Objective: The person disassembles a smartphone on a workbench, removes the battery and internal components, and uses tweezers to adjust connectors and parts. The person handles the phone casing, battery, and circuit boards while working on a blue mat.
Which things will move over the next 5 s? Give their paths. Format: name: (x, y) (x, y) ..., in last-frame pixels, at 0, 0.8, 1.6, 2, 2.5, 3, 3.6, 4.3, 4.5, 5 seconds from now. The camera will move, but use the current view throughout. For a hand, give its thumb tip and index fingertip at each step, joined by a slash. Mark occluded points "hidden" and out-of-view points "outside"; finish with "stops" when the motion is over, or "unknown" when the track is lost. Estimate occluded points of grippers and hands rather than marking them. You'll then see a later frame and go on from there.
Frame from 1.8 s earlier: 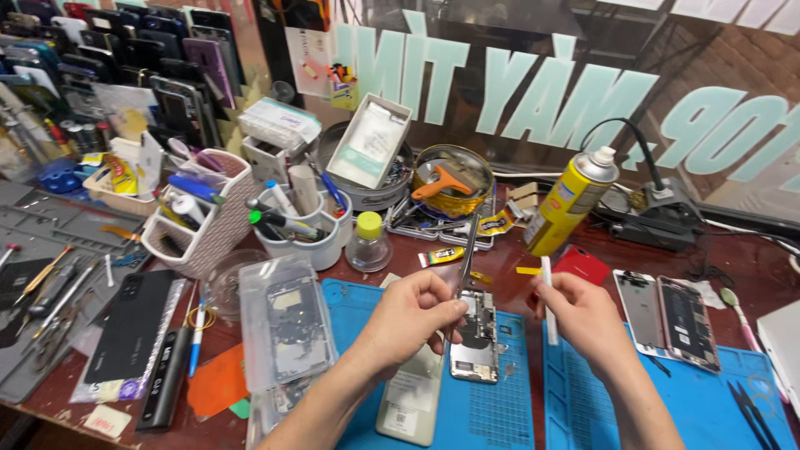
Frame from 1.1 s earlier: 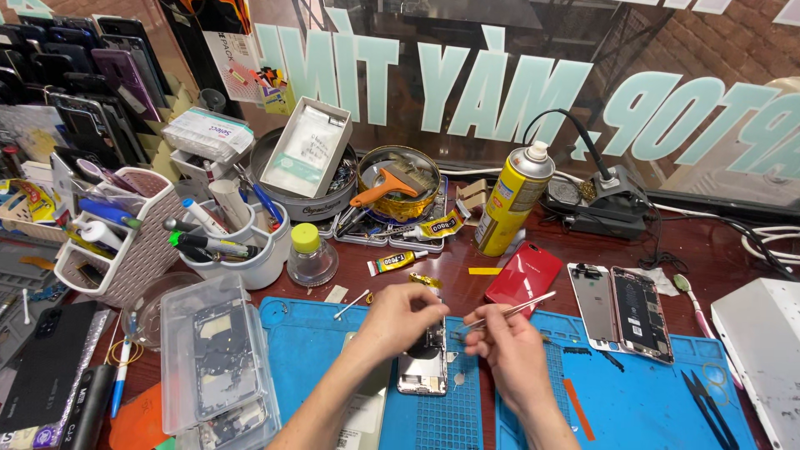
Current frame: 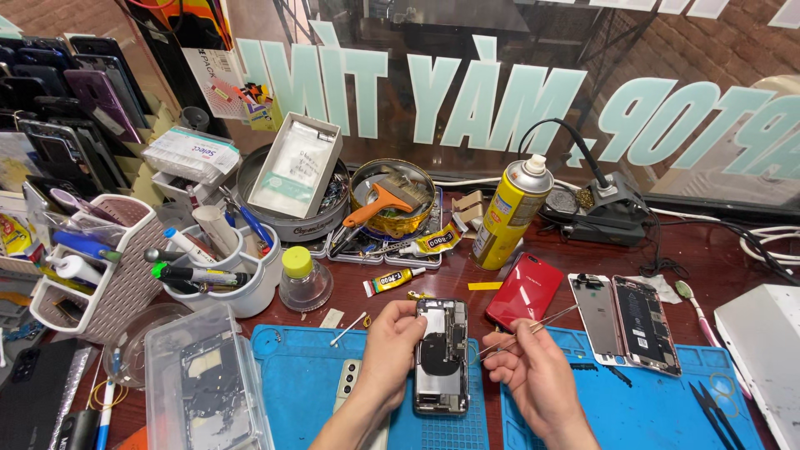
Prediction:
opened phone chassis: (441, 357) (443, 359) (443, 362) (441, 358) (457, 362) (457, 361) (415, 339) (424, 344) stops
long metal tweezers: (528, 330) (506, 335) (505, 336) (541, 339) (507, 381) (513, 381) (502, 404) (479, 410) (480, 412) (509, 397)
phone logic board: (458, 340) (456, 339) (457, 342) (454, 338) (469, 341) (469, 341) (422, 316) (435, 323) stops
left hand: (424, 320)/(426, 310) (443, 332)/(449, 325) (447, 332)/(450, 325) (438, 326)/(444, 323) (453, 335)/(465, 326) (451, 334)/(463, 324) (395, 300)/(421, 296) (390, 303)/(441, 308) (425, 308)/(441, 311) (425, 320)/(441, 317)
right hand: (520, 326)/(505, 326) (501, 332)/(485, 327) (503, 332)/(487, 327) (502, 339)/(508, 328) (474, 353)/(487, 344) (478, 349)/(488, 340) (450, 371)/(457, 356) (446, 372)/(448, 356) (447, 370)/(449, 357) (467, 361)/(470, 344)

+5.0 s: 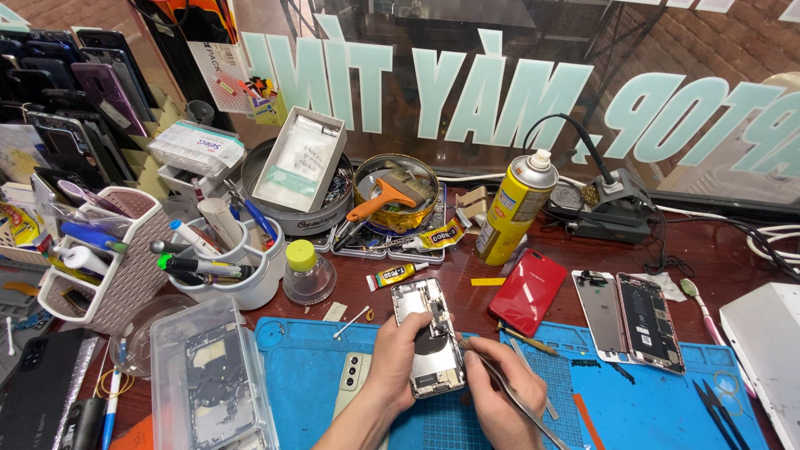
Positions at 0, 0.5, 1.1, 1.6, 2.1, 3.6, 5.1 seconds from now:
opened phone chassis: (429, 337) (434, 339) (434, 339) (427, 336) (442, 313) (438, 322) (453, 331)
long metal tweezers: (510, 392) (514, 388) (520, 373) (488, 377) (481, 395) (436, 339) (511, 331)
phone logic board: (441, 316) (446, 318) (446, 319) (436, 315) (454, 296) (449, 303) (467, 313)
left hand: (427, 315)/(443, 312) (431, 316)/(440, 316) (434, 320)/(443, 320) (425, 310)/(434, 308) (446, 294)/(452, 295) (404, 274)/(452, 285) (459, 310)/(462, 301)
right hand: (468, 356)/(471, 339) (475, 351)/(476, 337) (478, 342)/(474, 336) (459, 333)/(459, 326) (469, 330)/(471, 317) (453, 341)/(458, 329) (484, 330)/(487, 314)

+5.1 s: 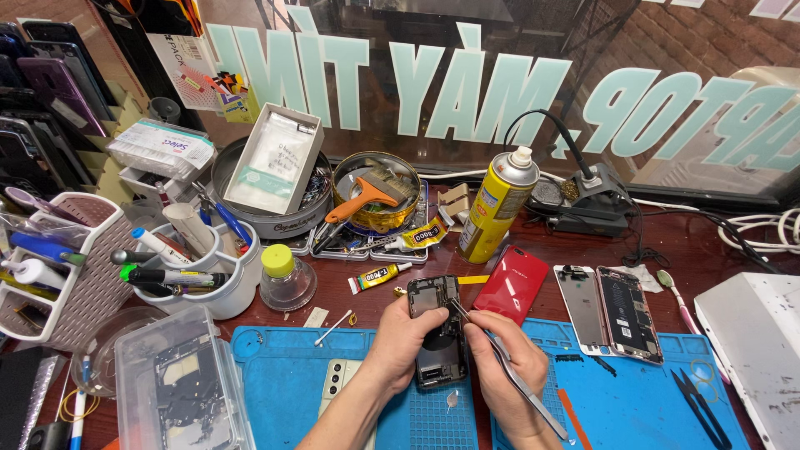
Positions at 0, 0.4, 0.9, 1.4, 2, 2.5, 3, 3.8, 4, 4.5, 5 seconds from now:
opened phone chassis: (439, 333) (439, 333) (442, 337) (442, 336) (429, 346) (407, 343) (434, 393) stops
long metal tweezers: (510, 370) (507, 369) (504, 368) (520, 361) (579, 327) (579, 367) (573, 379) stops
small brass screwdriver: (520, 341) (520, 341) (520, 341) (520, 341) (520, 341) (520, 341) (512, 335) (471, 325) stops
phone logic board: (452, 314) (453, 314) (455, 318) (455, 316) (446, 329) (418, 323) (446, 373) stops
left hand: (444, 311)/(446, 301) (442, 310)/(445, 301) (443, 312)/(446, 300) (444, 312)/(449, 300) (440, 318)/(441, 307) (406, 308)/(403, 277) (438, 358)/(431, 328) (432, 357)/(430, 326) stops
right hand: (470, 331)/(473, 314) (467, 330)/(470, 315) (464, 330)/(468, 316) (480, 322)/(481, 311) (557, 327)/(569, 335) (559, 338)/(575, 332) (525, 355)/(533, 357) (469, 331)/(484, 292) (470, 333)/(484, 294) (468, 334)/(483, 295) (463, 335)/(480, 297)

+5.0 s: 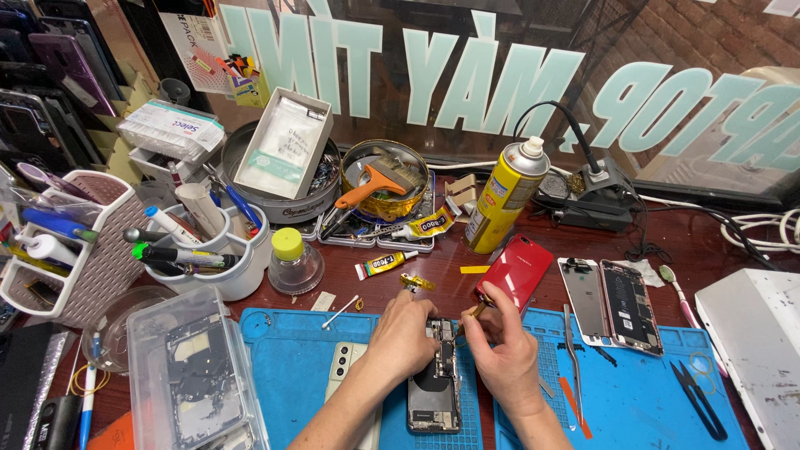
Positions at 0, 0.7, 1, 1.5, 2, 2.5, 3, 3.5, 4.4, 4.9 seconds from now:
opened phone chassis: (434, 375) (434, 375) (434, 375) (434, 375) (434, 375) (434, 375) (434, 375) (434, 375) (432, 376) (442, 339)
small brass screwdriver: (475, 312) (469, 318) (463, 318) (463, 318) (462, 312) (462, 311) (476, 309) (490, 311) (471, 318) (473, 338)
phone logic board: (448, 356) (448, 356) (448, 356) (448, 356) (448, 356) (448, 356) (448, 356) (448, 356) (443, 355) (454, 320)
left hand: (436, 347)/(433, 315) (432, 347)/(422, 317) (437, 353)/(425, 318) (429, 339)/(429, 316) (432, 331)/(438, 327) (429, 335)/(438, 331) (437, 342)/(440, 333) (368, 315)/(372, 312) (400, 322)/(405, 314) (416, 287)/(416, 276)
right hand: (468, 322)/(485, 285) (454, 331)/(460, 298) (455, 329)/(462, 293) (452, 331)/(465, 293) (448, 326)/(459, 285) (458, 324)/(461, 285) (479, 317)/(489, 278) (488, 327)/(493, 288) (456, 378)/(453, 330) (450, 347)/(464, 298)

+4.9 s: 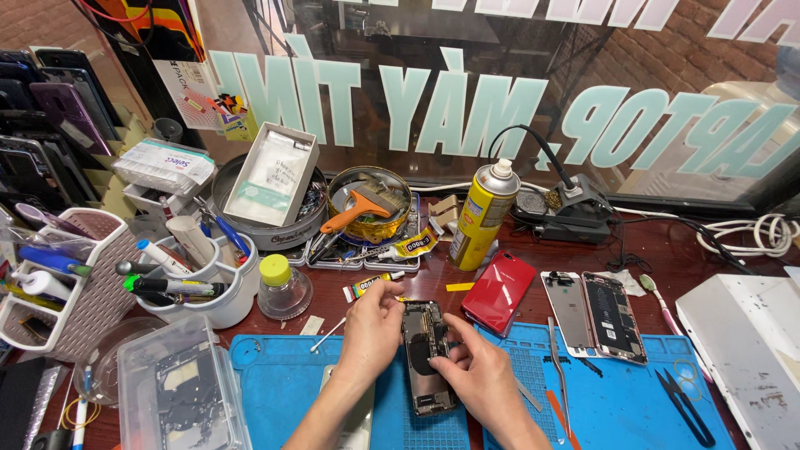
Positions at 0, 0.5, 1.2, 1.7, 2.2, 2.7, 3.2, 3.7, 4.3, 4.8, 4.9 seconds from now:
opened phone chassis: (428, 357) (427, 343) (431, 338) (435, 341) (435, 342) (438, 347) (437, 353) (430, 344) (429, 343) (427, 358) (428, 381)
phone logic board: (438, 337) (441, 323) (441, 318) (446, 321) (446, 321) (451, 326) (450, 325) (443, 326) (447, 327) (478, 310) (481, 306)
left hand: (400, 308)/(399, 297) (431, 320)/(403, 282) (429, 318)/(408, 278) (433, 323)/(416, 278) (426, 316)/(422, 285) (435, 313)/(439, 297) (438, 316)/(443, 304) (421, 306)/(423, 293) (419, 308)/(420, 295) (417, 318)/(420, 296) (427, 342)/(438, 321)
right hand: (435, 365)/(447, 316) (438, 352)/(460, 303) (444, 340)/(452, 319) (442, 343)/(452, 323) (442, 345)/(454, 323) (444, 342)/(464, 304) (442, 329)/(448, 305) (430, 358)/(448, 316) (449, 341)/(455, 332) (483, 321)/(475, 319) (492, 317)/(485, 316)

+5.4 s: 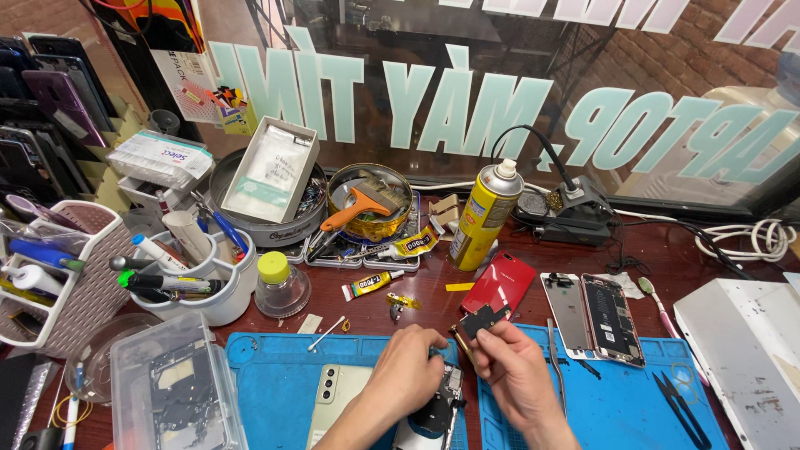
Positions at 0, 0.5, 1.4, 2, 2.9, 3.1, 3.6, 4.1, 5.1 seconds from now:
phone logic board: (482, 321) (463, 331) (461, 323) (453, 321) (455, 327) (455, 327) (460, 329) (490, 327) hidden
left hand: (437, 358)/(441, 344) (445, 325)/(443, 301) (446, 326)/(447, 317) (441, 323)/(443, 302) (440, 327)/(427, 294) (440, 328)/(428, 295) (440, 333)/(433, 304) (432, 351)/(420, 347) (432, 440)/(422, 381)
right hand: (483, 334)/(477, 338) (495, 327)/(481, 310) (484, 333)/(482, 319) (476, 341)/(473, 329) (477, 337)/(476, 318) (476, 338)/(475, 319) (476, 339)/(475, 321) (504, 332)/(503, 318) (455, 417)/(449, 393)

